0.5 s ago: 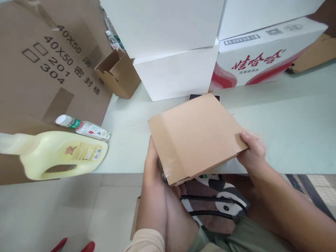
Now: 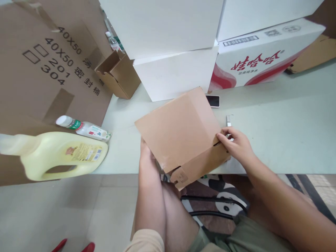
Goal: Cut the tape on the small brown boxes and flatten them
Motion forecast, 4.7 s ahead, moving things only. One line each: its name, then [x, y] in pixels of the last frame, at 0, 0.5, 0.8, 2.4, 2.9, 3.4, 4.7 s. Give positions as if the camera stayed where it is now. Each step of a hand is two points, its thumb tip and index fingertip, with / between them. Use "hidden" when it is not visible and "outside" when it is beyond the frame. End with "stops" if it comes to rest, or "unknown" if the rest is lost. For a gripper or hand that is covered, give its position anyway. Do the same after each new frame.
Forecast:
small brown cardboard box: [181, 139] [183, 144] [181, 133] [326, 38] [326, 38] hidden hidden
right hand: [217, 134]/[220, 137] [212, 135]/[217, 143] [219, 131]/[222, 140] [316, 71]/[309, 88] [221, 99]/[219, 116] [172, 116]/[167, 133] [134, 138]/[151, 140]

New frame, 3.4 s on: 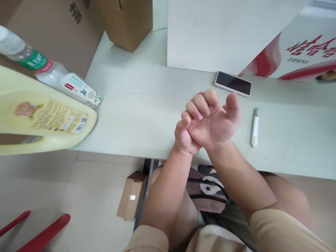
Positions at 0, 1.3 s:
left hand: [188, 113]/[198, 111] [161, 112]/[177, 101]
right hand: [248, 84]/[215, 111] [190, 105]/[194, 117]

